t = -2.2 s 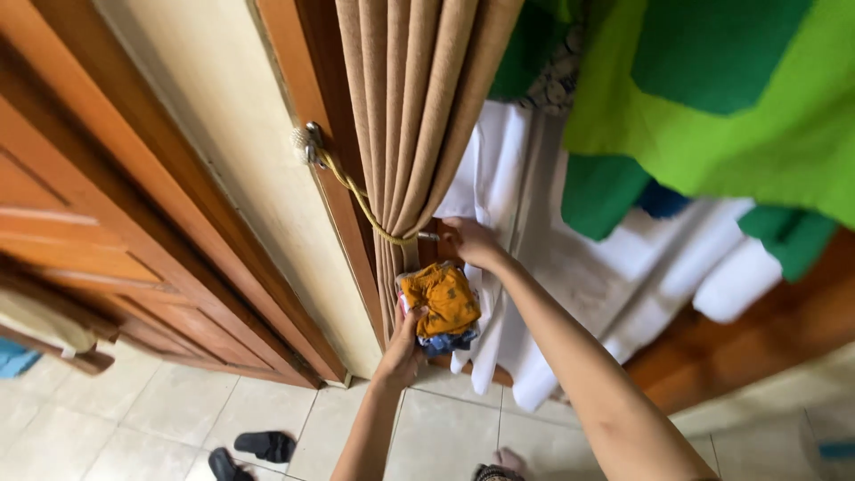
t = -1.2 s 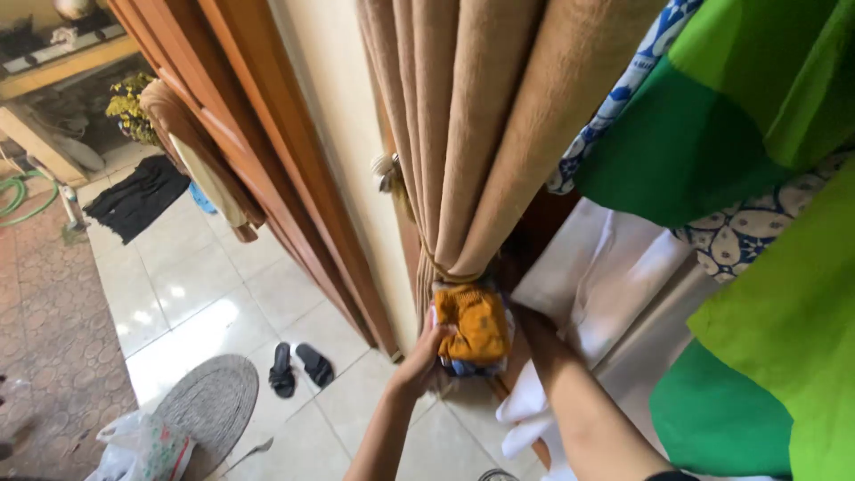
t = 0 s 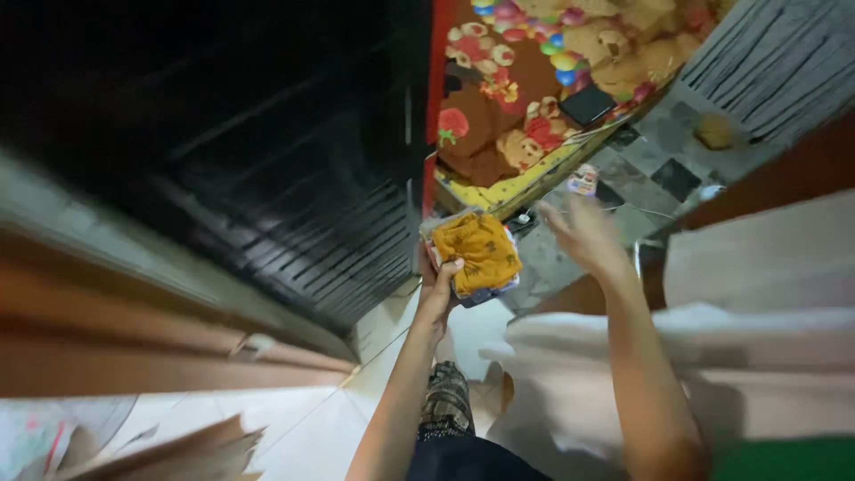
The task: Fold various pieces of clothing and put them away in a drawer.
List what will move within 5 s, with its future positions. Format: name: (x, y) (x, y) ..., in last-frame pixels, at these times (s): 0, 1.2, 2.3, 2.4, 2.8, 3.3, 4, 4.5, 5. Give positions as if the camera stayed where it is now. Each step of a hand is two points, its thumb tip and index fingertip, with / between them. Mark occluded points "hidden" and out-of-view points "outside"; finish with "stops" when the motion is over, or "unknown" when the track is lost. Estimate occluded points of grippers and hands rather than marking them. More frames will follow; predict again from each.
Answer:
folded clothes stack with orange top: (474, 255) (459, 22) (434, 44) (433, 53) (417, 80) (384, 84) (314, 111) (315, 80) (313, 87)
red and white plastic cabinet door: hidden outside (360, 25) (366, 21) (359, 15) stops
left hand: (459, 263)/(422, 241) (450, 56)/(424, 69) (436, 65)/(414, 71) (434, 71)/(410, 82) (419, 95)/(410, 109) (387, 106)/(372, 127) (323, 129)/(317, 142) (321, 96)/(305, 106) (337, 116)/(319, 107)
right hand: (536, 210)/(553, 194) (465, 6)/(442, 18) (394, 27)/(389, 18) (397, 11)/(397, 4) outside (401, 82)/(396, 86) (316, 107)/(315, 109) (325, 87)/(316, 77) (336, 105)/(309, 88)

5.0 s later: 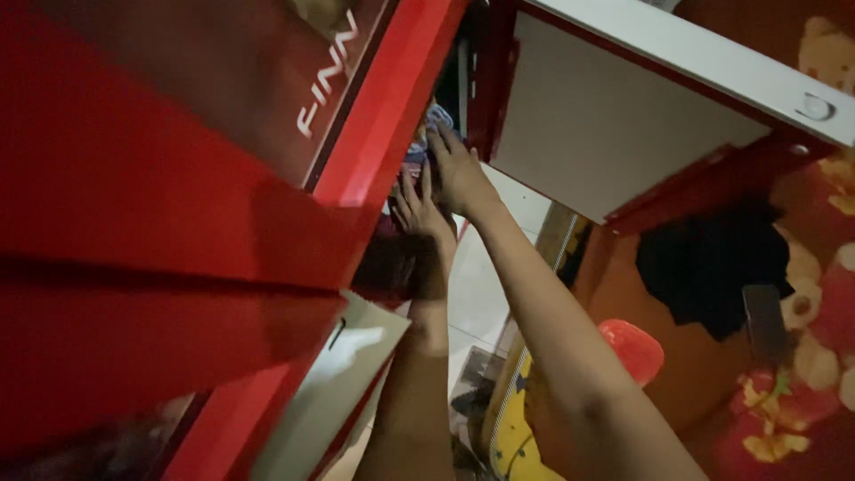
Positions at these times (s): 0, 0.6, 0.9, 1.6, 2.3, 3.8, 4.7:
folded clothes stack with orange top: (427, 138) (426, 162) (426, 162) hidden hidden hidden hidden
red and white plastic cabinet door: (635, 120) (613, 96) (579, 174) (234, 336) hidden hidden hidden
left hand: (444, 194)/(425, 162) (469, 262)/(444, 215) (483, 379)/(467, 317) outside outside outside outside
right hand: (439, 189)/(431, 129) (748, 151)/(837, 79) (671, 248)/(701, 211) outside outside outside outside

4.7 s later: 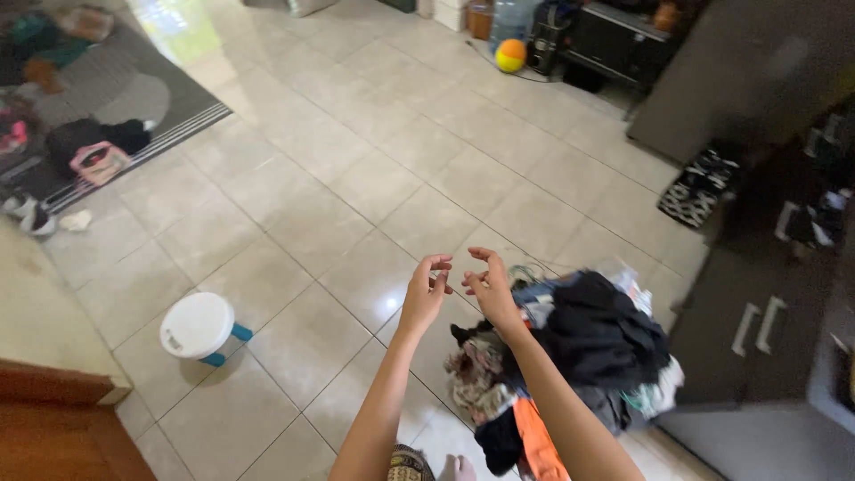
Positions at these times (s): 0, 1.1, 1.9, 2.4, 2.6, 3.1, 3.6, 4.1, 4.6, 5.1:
left hand: (446, 269)/(447, 256) (383, 29)/(384, 11) outside outside (680, 5)/outside (776, 59)/(812, 43) (849, 119)/outside outside outside/(843, 225) outside
right hand: (467, 270)/(471, 248) (408, 23)/outside outside (650, 4)/outside (694, 23)/(732, 1) (804, 67)/(848, 54) outside outside outside outside

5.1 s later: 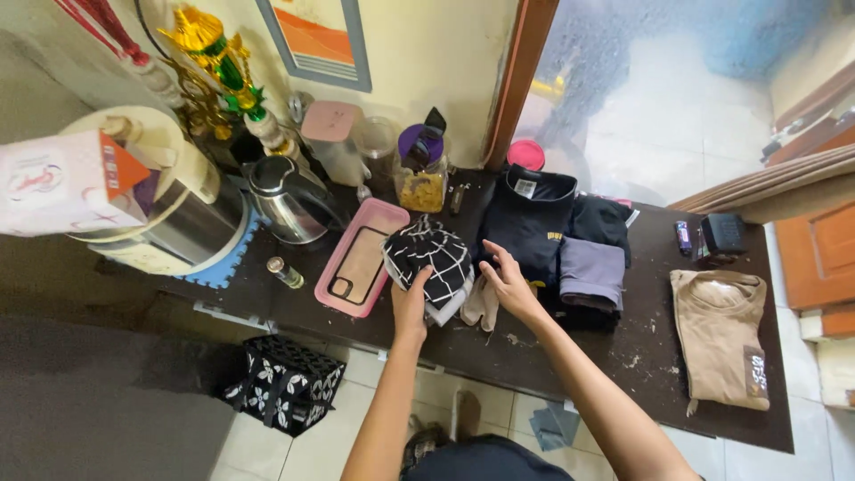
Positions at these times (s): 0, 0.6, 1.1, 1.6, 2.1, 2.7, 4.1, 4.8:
folded shorts stack with black checked top: (429, 265) (508, 213) (746, 239) hidden hidden hidden hidden hidden
left hand: (426, 269)/(417, 257) (461, 223)/(472, 201) (607, 240)/(633, 194) unknown
right hand: (481, 266)/(483, 242) (598, 218)/(553, 209) outside/(845, 292) unknown

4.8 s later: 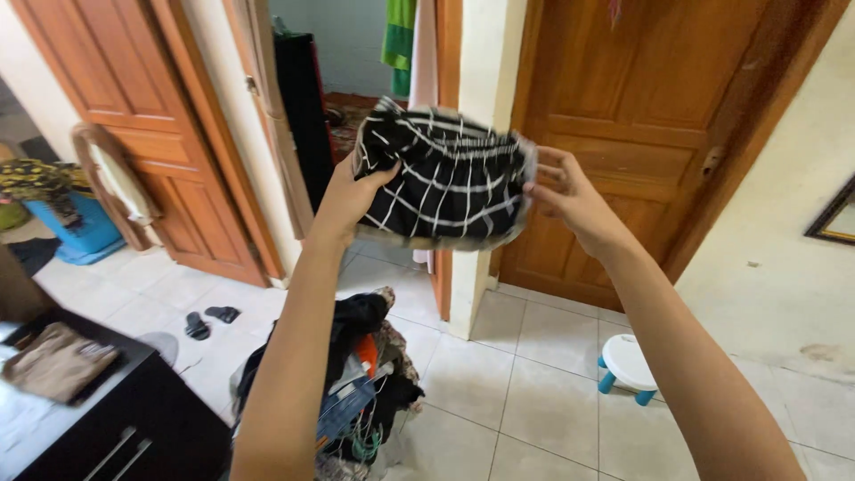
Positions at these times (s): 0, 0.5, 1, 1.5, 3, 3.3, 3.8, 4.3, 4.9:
folded shorts stack with black checked top: (444, 180) (445, 183) (441, 150) (414, 155) (340, 99) (351, 93) (355, 97) (344, 104) (325, 107)
left hand: (395, 162)/(392, 144) (436, 155)/(437, 146) (412, 115)/(407, 106) (407, 149)/(392, 154) (329, 93)/(331, 100) (340, 92)/(342, 96) (347, 97)/(347, 101) (334, 102)/(334, 108) (305, 121)/(301, 130)
right hand: (529, 183)/(538, 151) (456, 182)/(461, 142) (445, 139)/(441, 140) (417, 143)/(414, 142) (346, 89)/(349, 97) (356, 83)/(358, 91) (359, 87)/(362, 91) (347, 98)/(348, 104) (330, 103)/(329, 107)

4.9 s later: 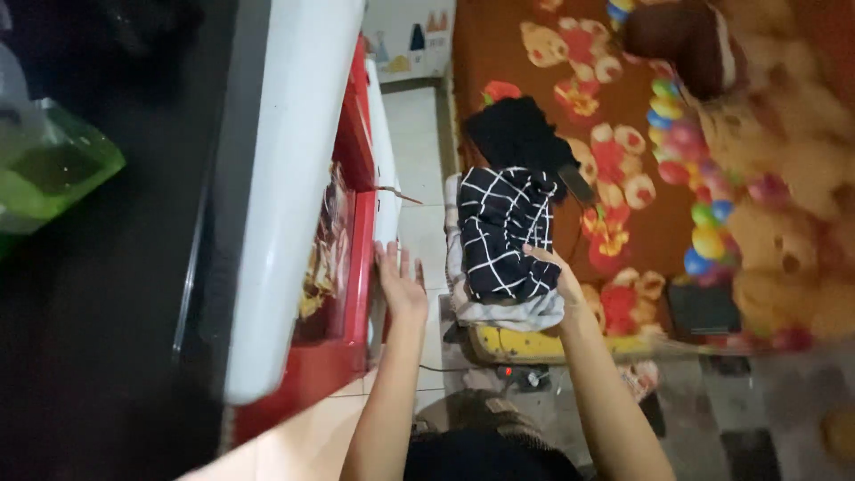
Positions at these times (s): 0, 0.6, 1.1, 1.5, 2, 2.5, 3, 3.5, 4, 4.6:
red and white plastic cabinet door: (381, 140) (381, 140) (381, 140) (381, 140) (381, 140) (381, 140) (381, 140) (381, 140) (381, 140) (428, 157)
red and white plastic cabinet door: (382, 283) (387, 270) (442, 341) (440, 417) (411, 411) stops
folded shorts stack with black checked top: (506, 243) (518, 224) (544, 255) (553, 333) (545, 321) (471, 285) (398, 266) (379, 266) (364, 264) (366, 253)
left hand: (385, 252)/(383, 241) (376, 263)/(377, 257) (455, 333)/(455, 325) (432, 433)/(419, 424) (506, 381)/(490, 366) (474, 300)/(448, 298) (408, 283)/(377, 291) (383, 281)/(360, 292) (372, 280)/(346, 298) (372, 271)/(347, 277)
right hand: (530, 250)/(519, 248) (542, 223)/(529, 228) (567, 253)/(554, 256) (574, 326)/(553, 320) (565, 310)/(544, 317) (505, 243)/(483, 247) (435, 258)/(414, 232) (415, 252)/(399, 232) (396, 242)/(385, 229) (436, 203)/(431, 200)

